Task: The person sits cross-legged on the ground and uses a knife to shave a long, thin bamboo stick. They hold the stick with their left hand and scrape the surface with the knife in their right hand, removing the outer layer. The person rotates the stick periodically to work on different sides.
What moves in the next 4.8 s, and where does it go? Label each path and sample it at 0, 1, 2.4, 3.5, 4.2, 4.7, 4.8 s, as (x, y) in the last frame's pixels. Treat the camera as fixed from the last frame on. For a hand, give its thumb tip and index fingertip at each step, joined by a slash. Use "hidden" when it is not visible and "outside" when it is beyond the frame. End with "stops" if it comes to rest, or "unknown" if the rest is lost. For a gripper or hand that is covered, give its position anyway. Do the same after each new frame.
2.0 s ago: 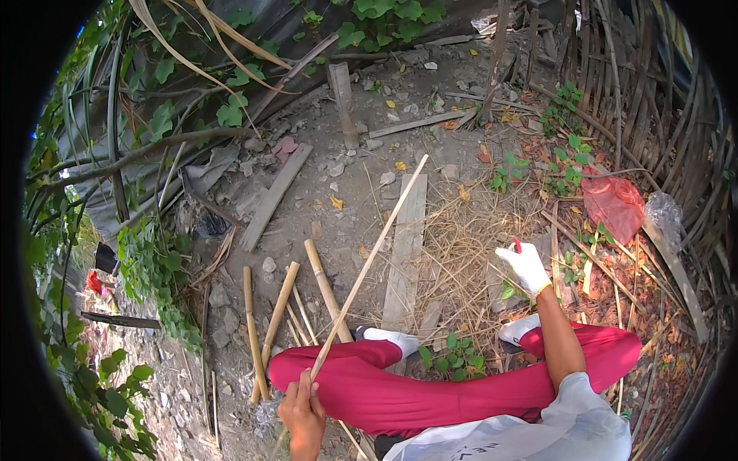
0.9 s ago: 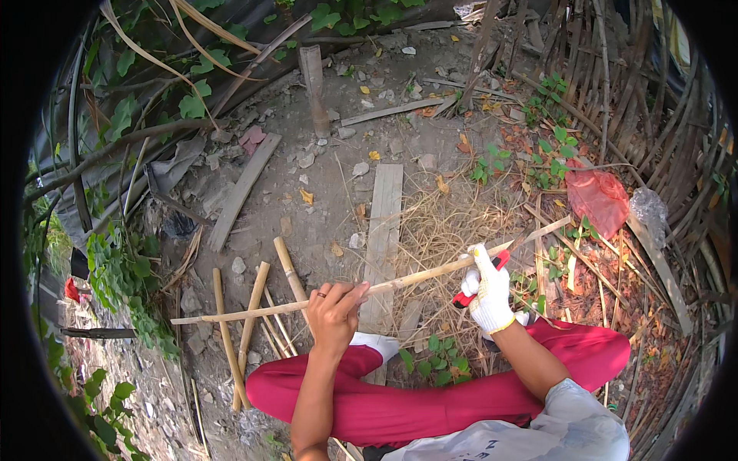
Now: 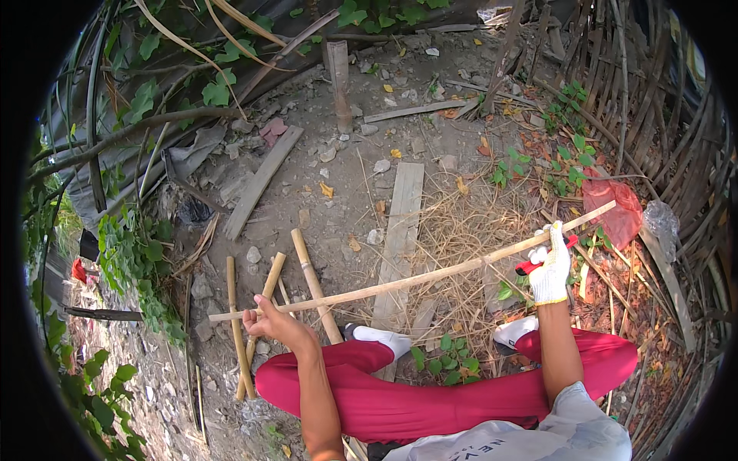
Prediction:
long thin shaved bamboo strip: (413, 280) (421, 267) (218, 267) (281, 325) stops
red-handled utility knife: (556, 250) (555, 251) (659, 273) (535, 300) (516, 308) stops
left hand: (254, 299)/(244, 303) (282, 286)/(291, 279) (223, 414)/(222, 406) (326, 399)/(331, 395) (275, 398)/(277, 390) stops
right hand: (557, 223)/(550, 227) (567, 228)/(551, 228) (663, 248)/(651, 242) (534, 299)/(520, 312) (519, 315)/(525, 283) (519, 310)/(516, 286) (521, 308)/(517, 286)

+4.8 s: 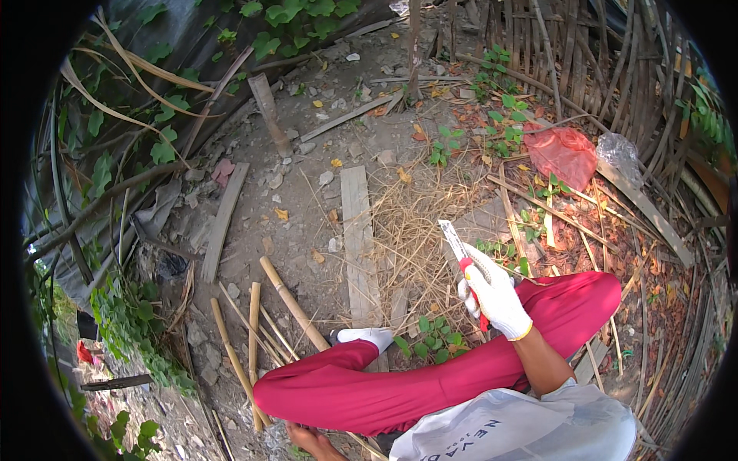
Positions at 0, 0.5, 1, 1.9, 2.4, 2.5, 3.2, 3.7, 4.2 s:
red-handled utility knife: (467, 269) (468, 271) (624, 227) (591, 328) (579, 319) (579, 319) (619, 287) (677, 211) (572, 192)
flat split bamboo strip: (605, 250) (605, 250) (605, 250) (605, 250) (605, 250) (605, 250) (621, 275) (671, 190) (520, 194)
left hand: (286, 417)/(289, 411) (289, 418)/(289, 410) (280, 416)/(282, 406) (394, 328)/(386, 330) (384, 330)/(377, 330) (384, 329)/(377, 329) (307, 361)/(304, 358) (262, 400)/(257, 397) (266, 370)/(248, 365)
right hand: (467, 271)/(460, 252) (467, 272)/(459, 258) (624, 227)/(628, 206) (579, 330)/(582, 328) (573, 319)/(577, 318) (577, 316)/(580, 315) (613, 277)/(617, 276) (674, 186)/(671, 182) (572, 163)/(567, 157)

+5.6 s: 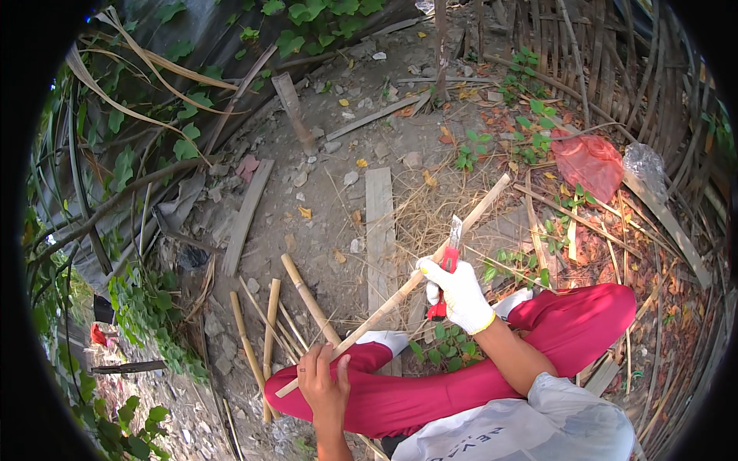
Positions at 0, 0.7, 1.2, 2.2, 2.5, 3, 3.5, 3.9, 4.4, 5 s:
red-handled utility knife: (449, 263) (425, 282) (415, 295) (447, 248) (447, 245) (444, 260) (403, 303) (404, 304) (469, 226) (457, 234)
flat split bamboo strip: (404, 292) (374, 303) (377, 306) (396, 340) (397, 344) (370, 321) (378, 322) (378, 332) (404, 344) (384, 330)
left hand: (346, 360)/(327, 343) (372, 356)/(368, 334) (381, 319)/(394, 319) (399, 355)/(406, 364) (396, 364)/(405, 373) (370, 342)/(383, 347) (383, 328)/(394, 335) (385, 332)/(395, 341) (411, 346)/(418, 358) (391, 334)/(401, 340)
right hand: (424, 262)/(424, 269) (407, 286)/(401, 291) (406, 298)/(421, 296) (449, 248)/(454, 249) (452, 241)/(457, 243) (432, 271)/(447, 271) (406, 307)/(413, 306) (406, 306)/(413, 305) (470, 226)/(475, 228) (468, 243)/(467, 223)

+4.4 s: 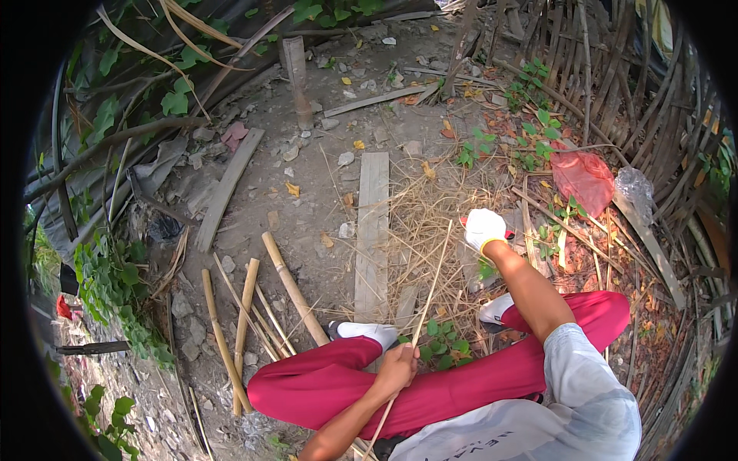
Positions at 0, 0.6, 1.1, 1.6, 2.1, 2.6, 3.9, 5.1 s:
red-handled utility knife: (469, 222) (460, 229) (444, 244) (515, 237) (427, 276) (417, 283) (408, 307) (472, 210)
flat split bamboo strip: (414, 341) (391, 326) (386, 322) (384, 325) (386, 324) (391, 325) (386, 325) (406, 331)
left hand: (409, 343)/(416, 356) (388, 329)/(398, 336) (382, 327)/(393, 333) (381, 327)/(392, 332) (383, 326)/(394, 332) (388, 327)/(399, 333) (382, 325)/(395, 332) (397, 337)/(406, 349)
right hand: (472, 223)/(475, 226) (470, 240)/(471, 219) (445, 255)/(442, 231) (514, 251)/(514, 250) (435, 284)/(435, 294) (422, 292)/(421, 308) (405, 311)/(419, 303) (467, 217)/(474, 220)

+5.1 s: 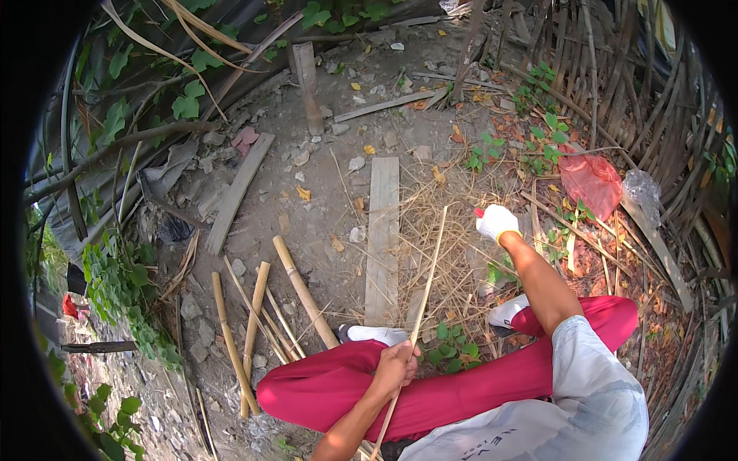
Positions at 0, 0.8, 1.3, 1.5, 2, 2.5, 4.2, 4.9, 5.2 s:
red-handled utility knife: (481, 214) (411, 311) (416, 266) (431, 237) (497, 214) (442, 286) (460, 253) (415, 303) (417, 307)
flat split bamboo strip: (415, 334) (400, 332) (403, 338) (406, 345) (404, 328) (401, 324) (401, 325) (399, 323) (400, 329)
left hand: (406, 341)/(415, 352) (396, 333)/(407, 342) (399, 335)/(406, 347) (402, 339)/(409, 351) (399, 331)/(409, 343) (399, 328)/(410, 335) (398, 330)/(413, 335) (394, 330)/(409, 332) (395, 332)/(408, 342)
right hand: (476, 222)/(483, 224) (415, 315)/(421, 313) (419, 271)/(424, 270) (432, 240)/(436, 241) (494, 214)/(496, 215) (434, 294)/(448, 294) (447, 259)/(463, 263) (415, 307)/(424, 307) (419, 310)/(427, 309)

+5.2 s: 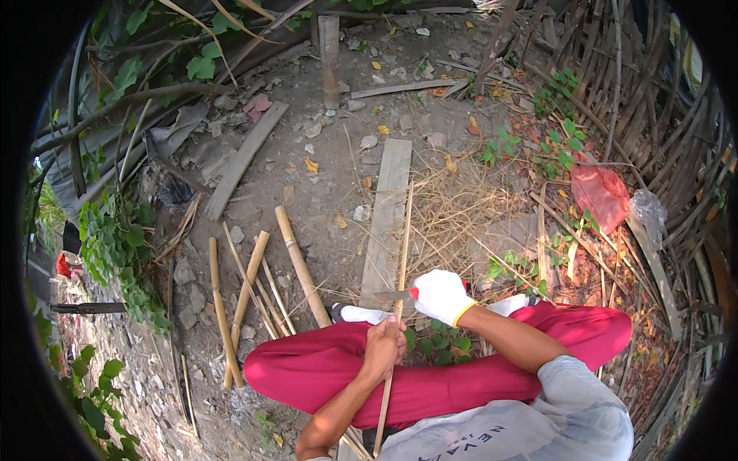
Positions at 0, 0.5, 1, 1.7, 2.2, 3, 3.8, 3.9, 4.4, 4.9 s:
red-handled utility knife: (416, 293) (424, 253) (468, 190) (421, 286) (411, 289) (463, 192) (407, 291) (407, 290) (406, 268) (440, 200)
right hand: (419, 296)/(426, 296) (427, 254)/(431, 254) (469, 193)/(472, 193) (419, 290)/(427, 289) (415, 290)/(421, 288) (463, 194)/(467, 194) (411, 295)/(418, 294) (412, 297)/(417, 295) (408, 272)/(414, 270) (444, 203)/(449, 203)

